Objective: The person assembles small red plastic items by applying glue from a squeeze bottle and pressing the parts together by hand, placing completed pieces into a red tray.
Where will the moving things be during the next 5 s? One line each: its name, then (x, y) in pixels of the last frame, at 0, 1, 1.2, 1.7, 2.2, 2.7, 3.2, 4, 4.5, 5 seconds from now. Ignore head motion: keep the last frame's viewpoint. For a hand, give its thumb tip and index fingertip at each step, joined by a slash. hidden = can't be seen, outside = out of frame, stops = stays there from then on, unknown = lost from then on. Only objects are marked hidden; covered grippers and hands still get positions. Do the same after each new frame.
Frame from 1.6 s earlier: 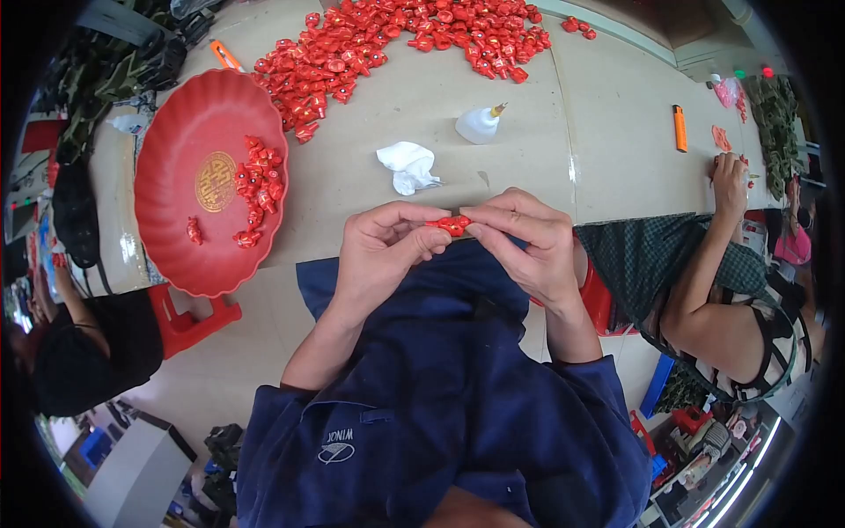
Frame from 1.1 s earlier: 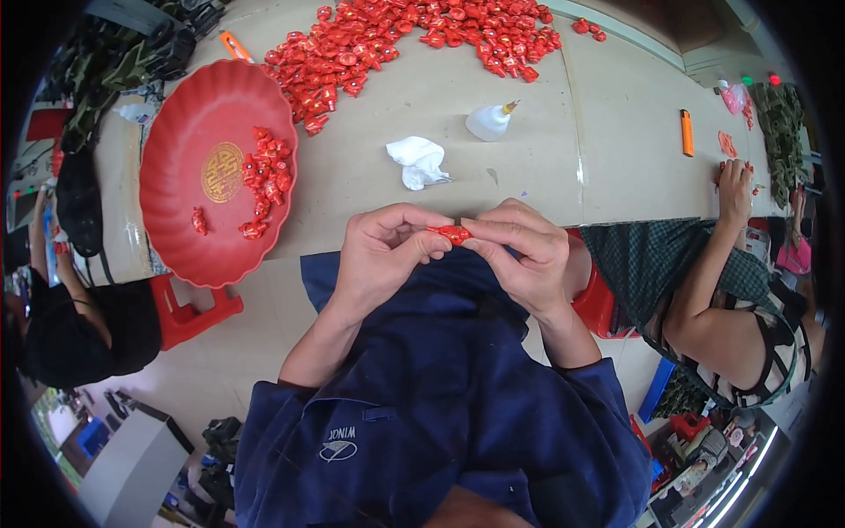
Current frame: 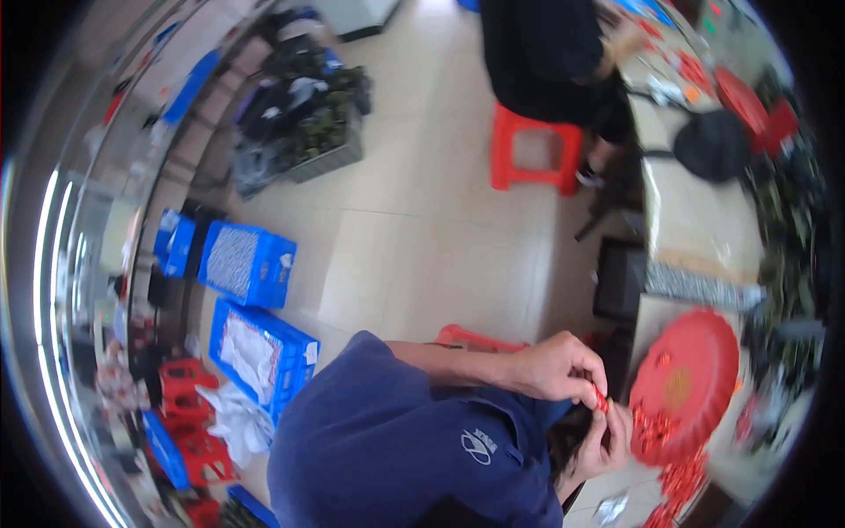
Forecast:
small red plastic figurine: (601, 400) (567, 482) (563, 491) (565, 494) (567, 492) (584, 492) (601, 488) (627, 480) stops
red plastic figurine body: hidden hidden hidden hidden hidden hidden hidden (599, 510) (575, 513) (581, 512)
left hand: (592, 399)/(599, 396) (572, 485)/(578, 485) (570, 495)/(576, 495) (571, 498)/(575, 498) (572, 496)/(579, 497) (587, 498)/(598, 496) (649, 484)/(662, 481) (606, 504)/(609, 507) (569, 516)/(581, 515) (583, 509)/(587, 511)
right hand: (600, 407)/(609, 400) (565, 495)/(578, 498) (560, 503)/(572, 507) (562, 507)/(573, 510) (564, 505)/(578, 511) (574, 511)/(590, 514) (597, 525)/outside outside (583, 515)/(595, 524) outside

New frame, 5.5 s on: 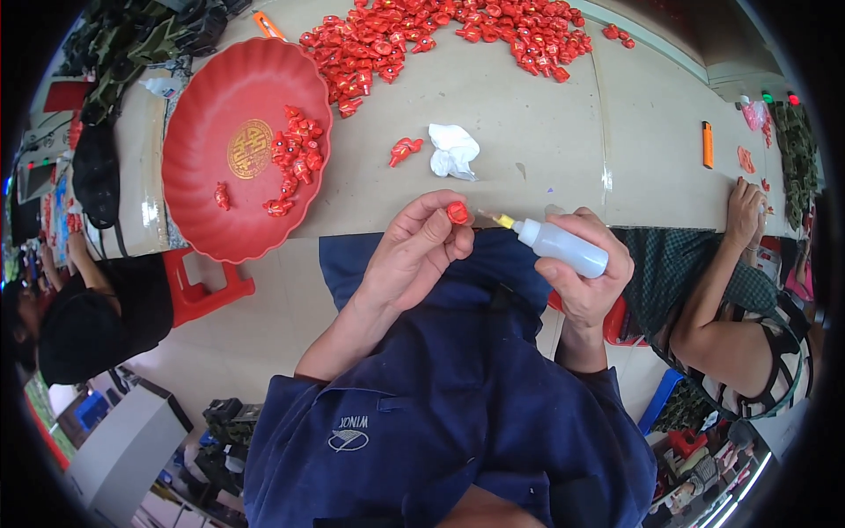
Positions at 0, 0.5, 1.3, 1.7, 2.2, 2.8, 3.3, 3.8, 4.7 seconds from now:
white squeeze glue bottle with yellow nozzle: (560, 247) (541, 249) (546, 244) (553, 236) (562, 226) (572, 214) (520, 128) stops
red plastic figurine body: (457, 213) (458, 213) (461, 211) (455, 210) (451, 205) (453, 206) (454, 206) (457, 207) (483, 218)
red plastic figurine head: hidden hidden hidden hidden hidden hidden hidden (585, 46) (509, 220)
left hand: (438, 212)/(461, 197) (443, 213)/(464, 197) (444, 209)/(465, 196) (441, 209)/(457, 195) (439, 208)/(452, 190) (445, 210)/(448, 193) (439, 207)/(452, 192) (442, 204)/(457, 194) (473, 220)/(482, 206)
right hand: (529, 259)/(554, 215) (514, 261)/(535, 222) (518, 255)/(540, 217) unknown

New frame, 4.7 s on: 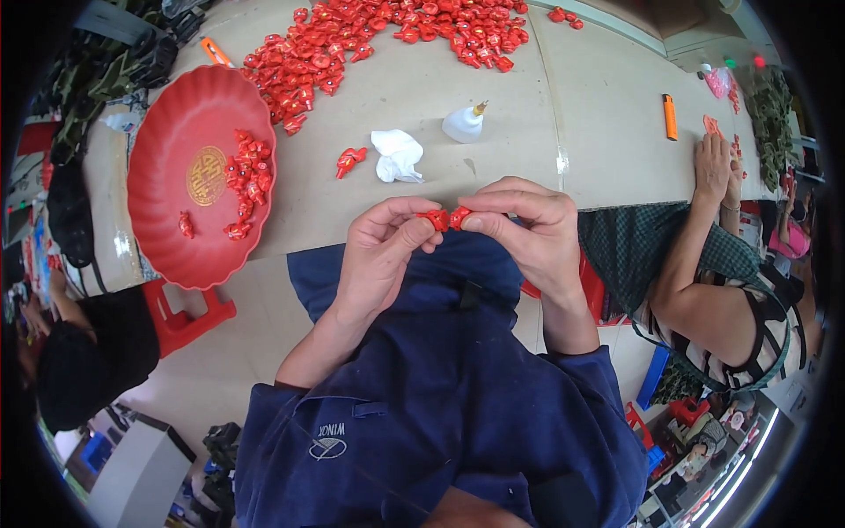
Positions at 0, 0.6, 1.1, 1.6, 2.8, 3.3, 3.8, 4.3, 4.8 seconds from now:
red plastic figurine body: (434, 219) (435, 226) (430, 234) (420, 228) (418, 236) (418, 236) (417, 235) (416, 234) (414, 228)
red plastic figurine head: (459, 218) (454, 222) (446, 230) (439, 225) (434, 234) (435, 233) (434, 233) (433, 232) (431, 226)
left hand: (424, 222)/(432, 207) (429, 229)/(432, 213) (424, 235)/(426, 220) (417, 232)/(416, 218) (413, 241)/(414, 224) (413, 240)/(415, 222) unknown
right hand: (471, 221)/(467, 203) (458, 232)/(457, 210) (445, 239)/(450, 219) (441, 232)/(441, 217) (433, 243)/(440, 223) (433, 243)/(440, 223) (433, 242)/(439, 222) (432, 240)/(439, 222) (435, 234)/(436, 217)

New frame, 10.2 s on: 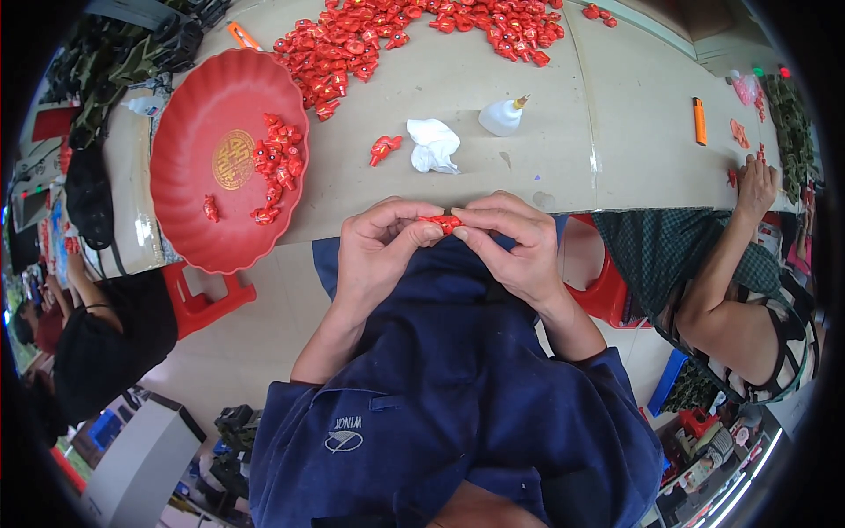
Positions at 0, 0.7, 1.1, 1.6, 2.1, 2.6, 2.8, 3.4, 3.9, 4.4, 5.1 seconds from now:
small red plastic figurine: (384, 148) (384, 148) (384, 148) (387, 148) (405, 177) (426, 186) (436, 197) (442, 206) stops
red plastic figurine body: (440, 222) (439, 219) (256, 215) hidden hidden hidden hidden hidden hidden hidden hidden
left hand: (431, 224)/(436, 212) (433, 224)/(434, 205) (281, 184)/(261, 174) (382, 160)/(373, 136) (390, 181)/(387, 154) (413, 192)/(414, 167) (419, 201)/(431, 181) (432, 218)/(438, 191) (427, 209)/(440, 188) (425, 209)/(435, 188) (421, 199)/(443, 191)

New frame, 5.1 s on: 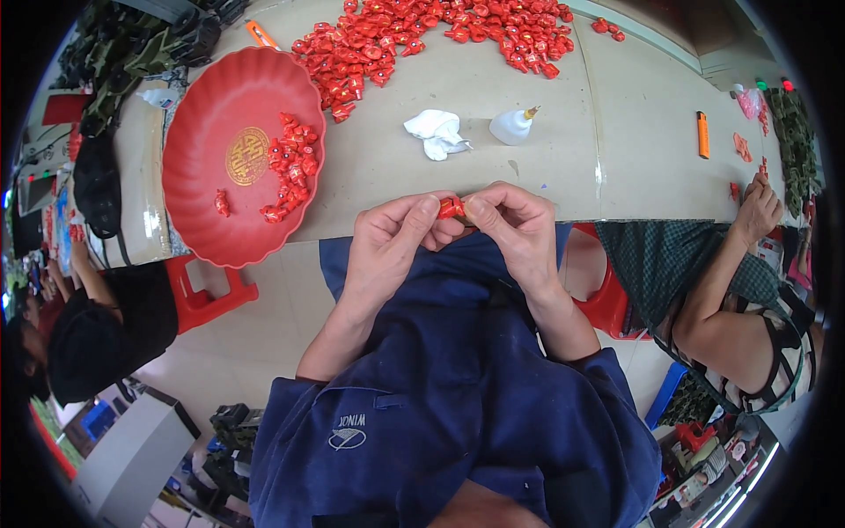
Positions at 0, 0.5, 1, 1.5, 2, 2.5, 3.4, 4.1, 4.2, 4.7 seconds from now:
white squeeze glue bottle with yellow nozzle: (512, 127) (512, 127) (512, 127) (512, 127) (512, 127) (531, 191) (498, 219) stops
small red plastic figurine: (450, 207) (451, 208) (446, 214) (448, 218) (424, 198) (417, 190) stops
left hand: (431, 202)/(452, 195) (434, 203)/(451, 197) (436, 220)/(445, 190) (440, 239)/(452, 196) (414, 218)/(432, 176) (415, 218)/(420, 165) stops
right hand: (475, 202)/(465, 206) (474, 199)/(464, 206) (471, 200)/(464, 209) (467, 202)/(462, 209) (501, 146)/(524, 115) (510, 200)/(524, 165) (480, 233)/(489, 200) stops

